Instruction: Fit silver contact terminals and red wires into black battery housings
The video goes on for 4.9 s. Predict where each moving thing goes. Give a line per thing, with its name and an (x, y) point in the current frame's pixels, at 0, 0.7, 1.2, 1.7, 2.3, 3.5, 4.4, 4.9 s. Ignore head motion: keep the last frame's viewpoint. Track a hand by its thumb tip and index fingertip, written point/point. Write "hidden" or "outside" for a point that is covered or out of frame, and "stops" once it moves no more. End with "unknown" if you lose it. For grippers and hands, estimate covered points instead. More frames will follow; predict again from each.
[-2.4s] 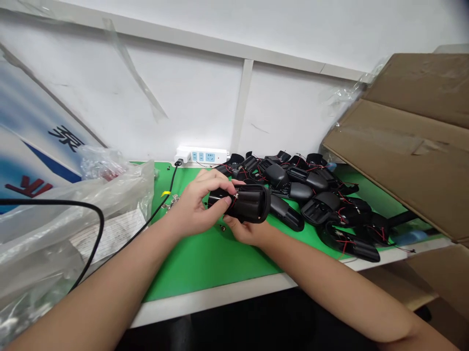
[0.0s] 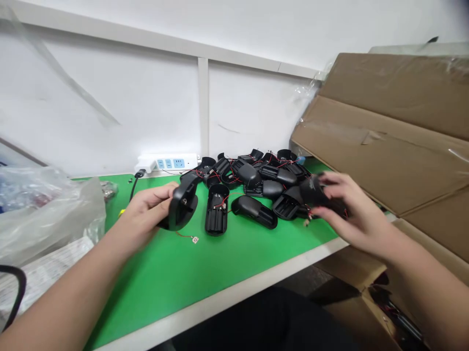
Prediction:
black battery housing: (175, 196) (191, 200) (207, 209) (208, 231) (204, 223) (203, 221) (213, 206) (208, 211)
red wire with silver terminal: (191, 238) (191, 238) (191, 238) (191, 238) (191, 238) (191, 238) (191, 238) (197, 222)
right hand: (309, 206)/(309, 199) (218, 183)/(220, 158) (199, 243)/(195, 188) (204, 251)/(191, 204) (205, 244)/(191, 202) (202, 247)/(191, 203) (210, 227)/(202, 190) (211, 223)/(202, 190)

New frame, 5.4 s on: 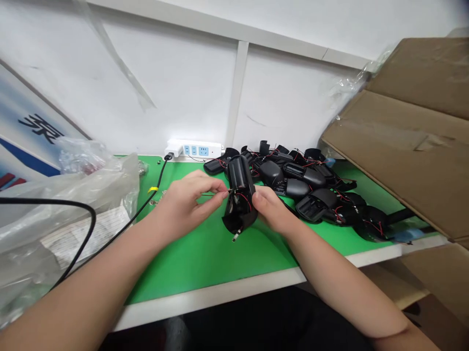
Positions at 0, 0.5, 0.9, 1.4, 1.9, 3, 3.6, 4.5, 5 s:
black battery housing: (240, 193) (239, 204) (239, 208) (242, 205) (242, 205) (241, 208) (242, 208) (243, 208) (240, 206)
red wire with silver terminal: (231, 192) (232, 199) (234, 202) (237, 202) (237, 200) (237, 204) (239, 205) (240, 210) (241, 211)
left hand: (222, 194)/(224, 196) (224, 200)/(225, 205) (227, 204)/(229, 206) (231, 203)/(232, 205) (232, 203)/(232, 209) (231, 207)/(228, 220) (231, 207)/(230, 217) (231, 210)/(233, 215) (226, 213)/(224, 222)
right hand: (250, 195)/(232, 204) (243, 196)/(237, 215) (235, 216)/(236, 219) (242, 215)/(234, 215) (242, 215)/(235, 215) (240, 223)/(240, 219) (244, 222)/(241, 220) (239, 233)/(241, 220) (235, 235)/(237, 192)

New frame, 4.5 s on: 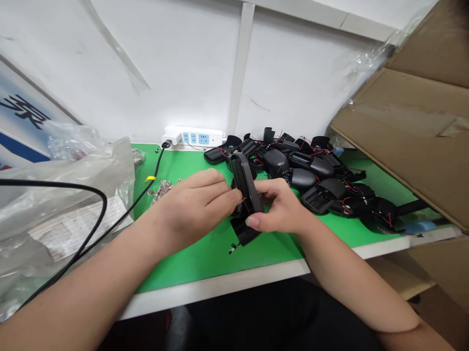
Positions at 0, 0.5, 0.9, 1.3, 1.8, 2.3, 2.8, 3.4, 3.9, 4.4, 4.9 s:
black battery housing: (246, 198) (243, 196) (241, 201) (238, 202) (243, 198) (245, 206) (246, 204) (246, 207) (245, 215) (247, 221) (253, 206)
left hand: (233, 200)/(235, 205) (227, 203)/(225, 212) (224, 216)/(229, 224) (225, 214)/(227, 226) (231, 216)/(231, 230) (229, 219)/(229, 233) (225, 215)/(228, 225) (233, 220)/(245, 231) (233, 233)/(235, 235) (239, 221)/(230, 233) (247, 209)/(225, 231)
right hand: (241, 224)/(244, 210) (238, 226)/(240, 180) (243, 229)/(240, 182) (234, 230)/(239, 181) (235, 230)/(243, 180) (243, 236)/(239, 182) (242, 231)/(251, 175) (246, 238)/(241, 181) (245, 237)/(241, 182) (237, 231)/(237, 187) (234, 234)/(235, 184)

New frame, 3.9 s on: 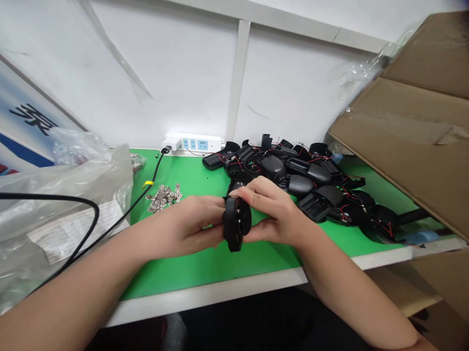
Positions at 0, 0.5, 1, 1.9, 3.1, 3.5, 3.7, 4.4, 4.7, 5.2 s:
black battery housing: (237, 222) (239, 229) (245, 214) (245, 204) (245, 196) (235, 202) (233, 204) (222, 196) (216, 202) (215, 207)
silver contact terminal: hidden hidden hidden hidden hidden hidden (181, 187) (211, 166) (212, 167) (215, 171)
left hand: (225, 240)/(227, 243) (232, 228)/(223, 240) (238, 217)/(217, 238) (240, 219)/(212, 235) (177, 188)/(178, 183) (176, 191)/(179, 191) (182, 187)/(172, 196) (214, 170)/(212, 166) (213, 172)/(212, 169) (217, 175)/(213, 171)
right hand: (237, 244)/(231, 190) (230, 238)/(227, 195) (227, 241)/(227, 192) (216, 242)/(225, 206) (254, 171)/(244, 192) (241, 183)/(236, 197) (240, 185)/(234, 197) (231, 192)/(219, 196) (226, 200)/(213, 196) (224, 205)/(207, 200)

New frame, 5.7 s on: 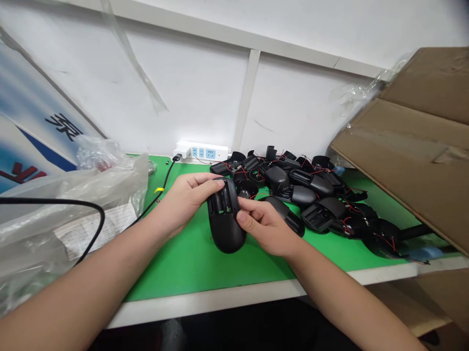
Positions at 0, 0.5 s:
right hand: (236, 214)/(213, 207) (232, 224)/(219, 225)

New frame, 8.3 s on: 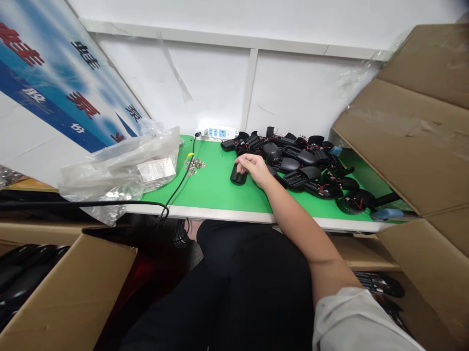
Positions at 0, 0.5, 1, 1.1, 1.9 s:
black battery housing: (239, 174) (240, 167) (237, 162) (240, 159) (236, 153)
right hand: (238, 157)/(235, 164) (226, 172)/(238, 159) (236, 177)/(234, 160) (237, 175)/(236, 157) (243, 148)/(240, 142)

